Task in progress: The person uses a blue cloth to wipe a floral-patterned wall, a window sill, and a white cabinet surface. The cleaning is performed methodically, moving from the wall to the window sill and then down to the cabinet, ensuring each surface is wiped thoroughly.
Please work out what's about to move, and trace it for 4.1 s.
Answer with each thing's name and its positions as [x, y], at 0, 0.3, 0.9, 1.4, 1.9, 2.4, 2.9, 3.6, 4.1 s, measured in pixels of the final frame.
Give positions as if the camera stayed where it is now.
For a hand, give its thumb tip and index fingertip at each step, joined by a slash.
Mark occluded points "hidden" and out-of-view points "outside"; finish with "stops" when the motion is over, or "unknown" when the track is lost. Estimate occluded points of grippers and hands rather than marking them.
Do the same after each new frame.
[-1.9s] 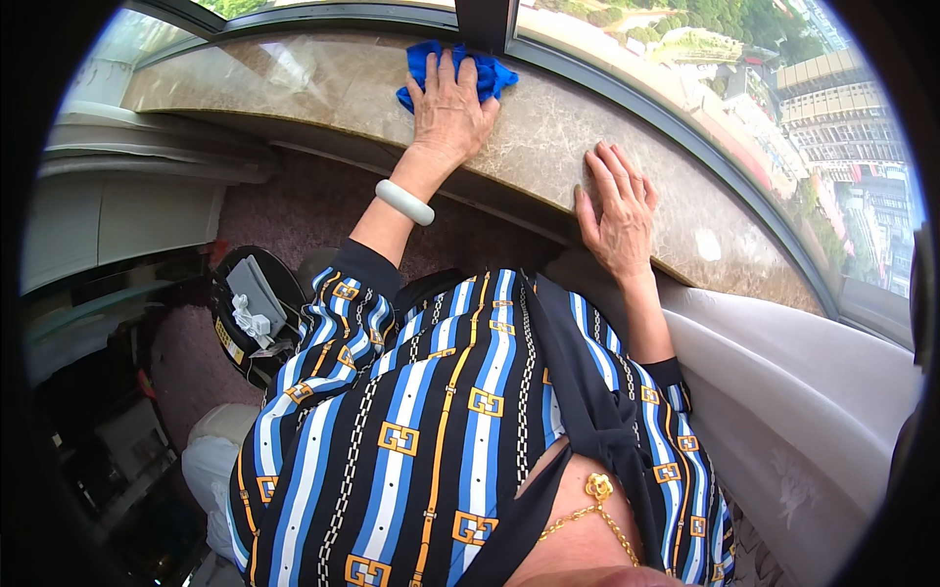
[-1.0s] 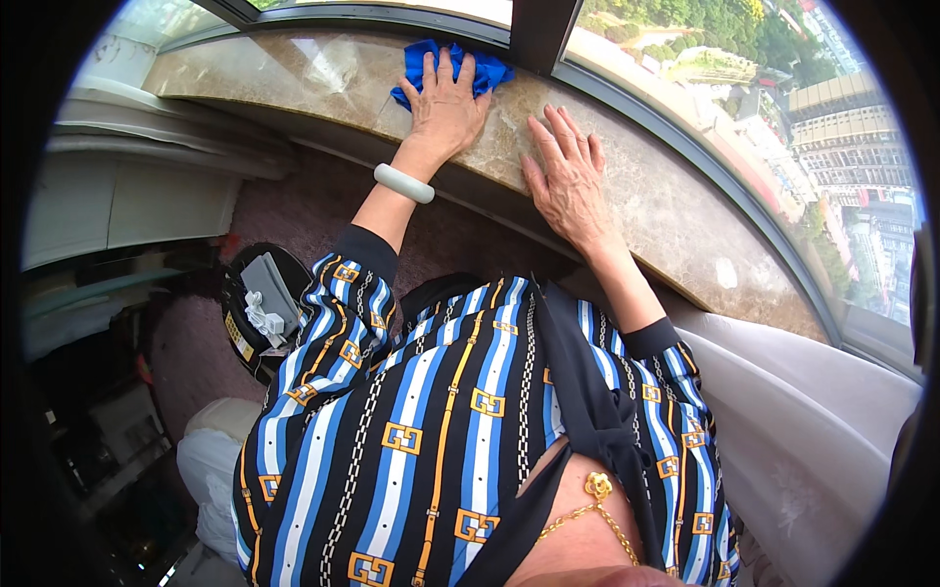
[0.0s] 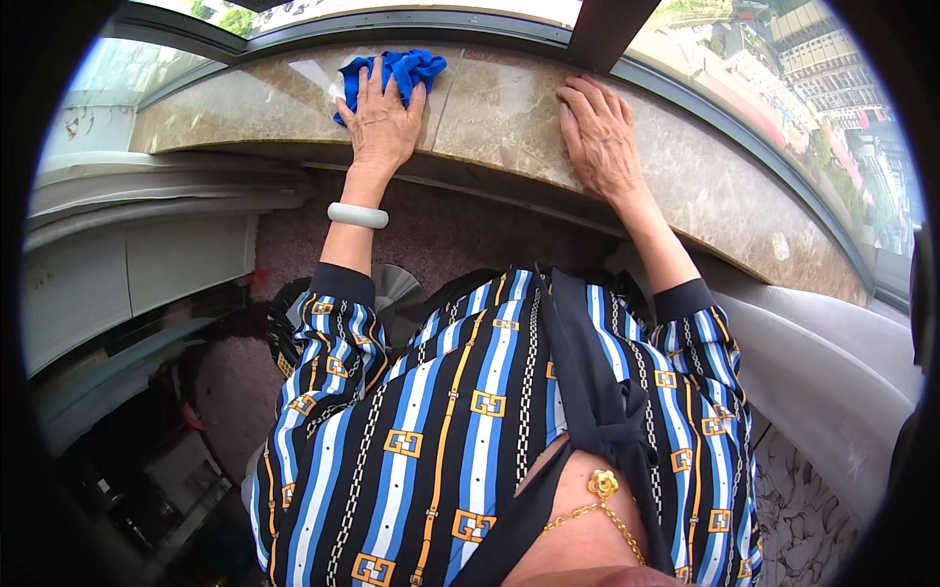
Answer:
blue cloth: [388, 79] [551, 136] [452, 101] [454, 104] [591, 134] [475, 114] [552, 86] outside hidden
left hand: [430, 90]/[410, 63] [580, 170]/[582, 125] [482, 116]/[464, 86] [488, 118]/[476, 90] [599, 157]/[615, 126] [486, 121]/[485, 88] [554, 87]/[561, 57] outside unknown
right hand: [567, 114]/[564, 90] [602, 104]/[594, 87] [565, 85]/[557, 83] [615, 160]/[615, 128] [623, 130]/[620, 111] [601, 142]/[621, 113] [708, 144]/[743, 115] unknown

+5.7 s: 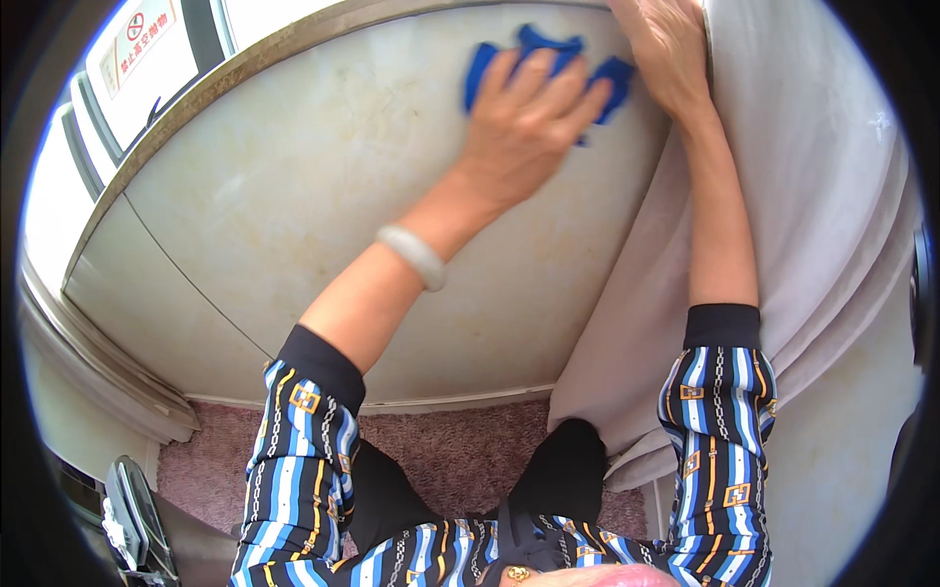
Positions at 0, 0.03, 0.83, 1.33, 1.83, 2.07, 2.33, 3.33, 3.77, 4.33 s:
blue cloth: [548, 76] [562, 73] [609, 83] [413, 69] [379, 67] [377, 104] [419, 55] [302, 89] [281, 116] [288, 139]
left hand: [565, 105]/[609, 82] [582, 104]/[625, 81] [647, 132]/[665, 97] [460, 85]/[465, 35] [417, 90]/[404, 53] [399, 110]/[412, 75] [443, 69]/[465, 28] [343, 104]/[339, 58] [323, 129]/[304, 85] [320, 152]/[314, 105]
right hand: [615, 0]/[629, 12] outside/[626, 8] [622, 4]/[637, 10] outside [509, 16]/outside [513, 8]/outside outside [530, 3]/outside [343, 62]/[324, 3] [326, 42]/outside

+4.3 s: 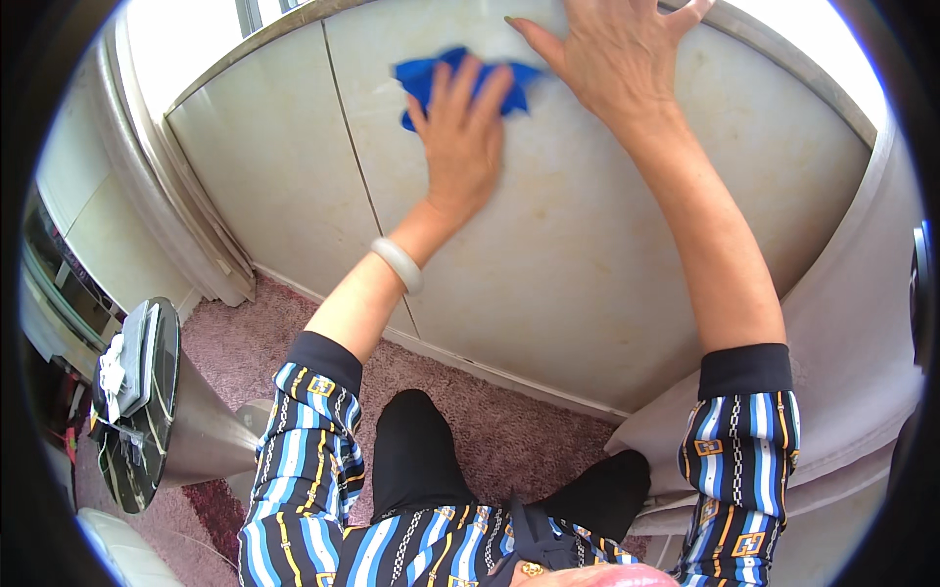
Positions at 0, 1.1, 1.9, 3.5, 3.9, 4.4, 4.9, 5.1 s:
blue cloth: [463, 87] [419, 33] [625, 162] [758, 227] [709, 299] [714, 299] [722, 236] [690, 299]
left hand: [488, 111]/[498, 67] [470, 54]/[460, 6] [618, 194]/[671, 184] [745, 264]/[782, 260] [692, 321]/[729, 330] [691, 323]/[727, 317] [720, 265]/[754, 248] [672, 323]/[707, 321]
right hand: [529, 16]/outside [555, 29]/outside [693, 112]/[681, 57] [804, 137]/[832, 99] [782, 242]/[810, 203] [794, 231]/[812, 187] [772, 240]/[789, 200] [743, 275]/[764, 233]

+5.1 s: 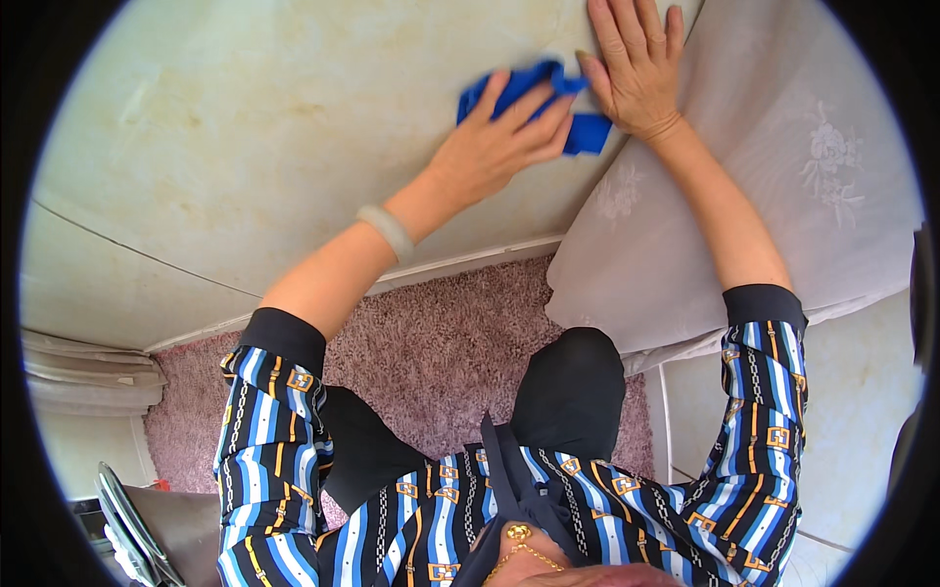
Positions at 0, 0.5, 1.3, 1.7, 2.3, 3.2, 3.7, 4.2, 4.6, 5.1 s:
blue cloth: [532, 104] [579, 140] [540, 191] [516, 108] [513, 127] outside [454, 86] [389, 7] [427, 65] [407, 101]
left hand: [524, 140]/[565, 120] [569, 171]/[602, 158] [530, 209]/[557, 195] [518, 143]/[557, 128] [506, 145]/[563, 123] unknown

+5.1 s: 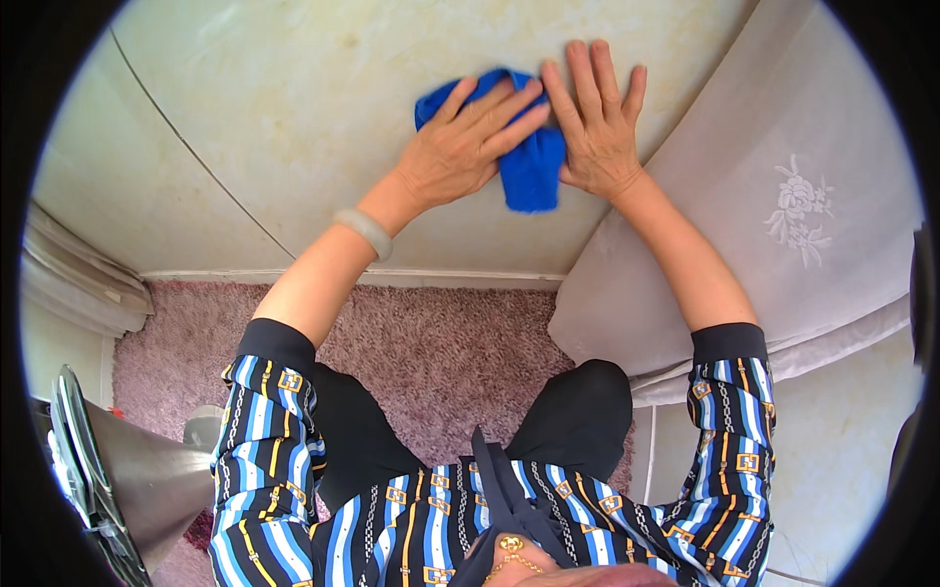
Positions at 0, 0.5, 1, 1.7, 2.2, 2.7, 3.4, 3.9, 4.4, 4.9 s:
blue cloth: [502, 128] [514, 67] [517, 101] [549, 118] [544, 222] [577, 230] [565, 255] [573, 258] [535, 253] [509, 199]
left hand: [500, 143]/[548, 106] [516, 82]/[541, 24] [518, 123]/[565, 88] [551, 145]/[588, 110] [540, 231]/[576, 225] [563, 230]/[596, 224] [555, 260]/[579, 251] [564, 263]/[592, 254] [530, 259]/[560, 250] [520, 200]/[539, 169]
right hand: [545, 121]/[542, 60] [577, 117]/[586, 64] [590, 119]/[597, 66] [597, 119]/[604, 66] [596, 126]/[598, 78] [601, 126]/[598, 77] [592, 128]/[598, 72] [600, 120]/[608, 68] [584, 149]/[583, 107] [548, 229]/[539, 198]

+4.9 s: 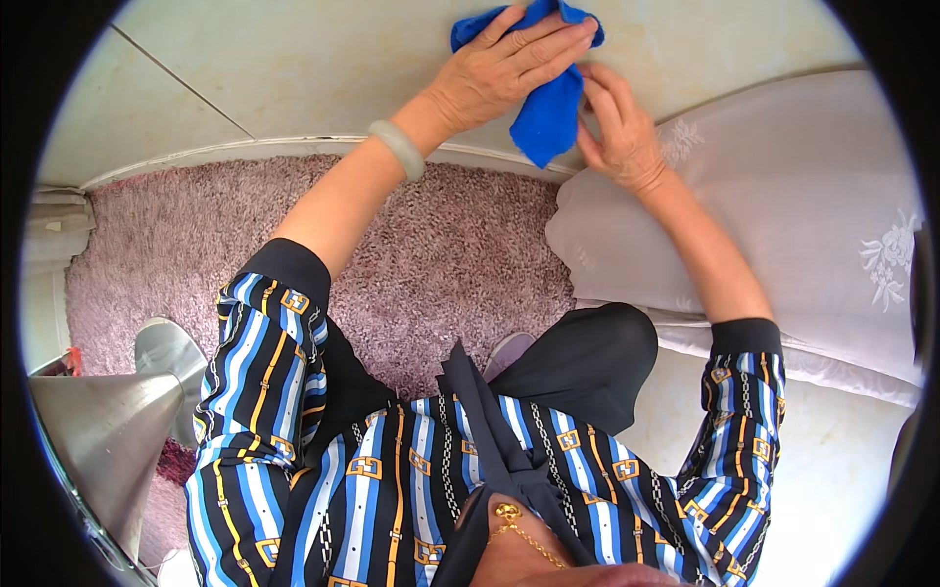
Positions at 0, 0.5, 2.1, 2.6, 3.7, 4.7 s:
blue cloth: [535, 68] [554, 21] outside [495, 59] [480, 98] [557, 141]
left hand: [548, 73]/[585, 42] [525, 39]/[563, 6] outside outside outside [534, 6]/outside
right hand: [573, 115]/[574, 77] [593, 49]/[592, 49] [547, 41]/[529, 1] [492, 86]/[457, 62] [475, 109]/[500, 80] [559, 127]/[558, 123]

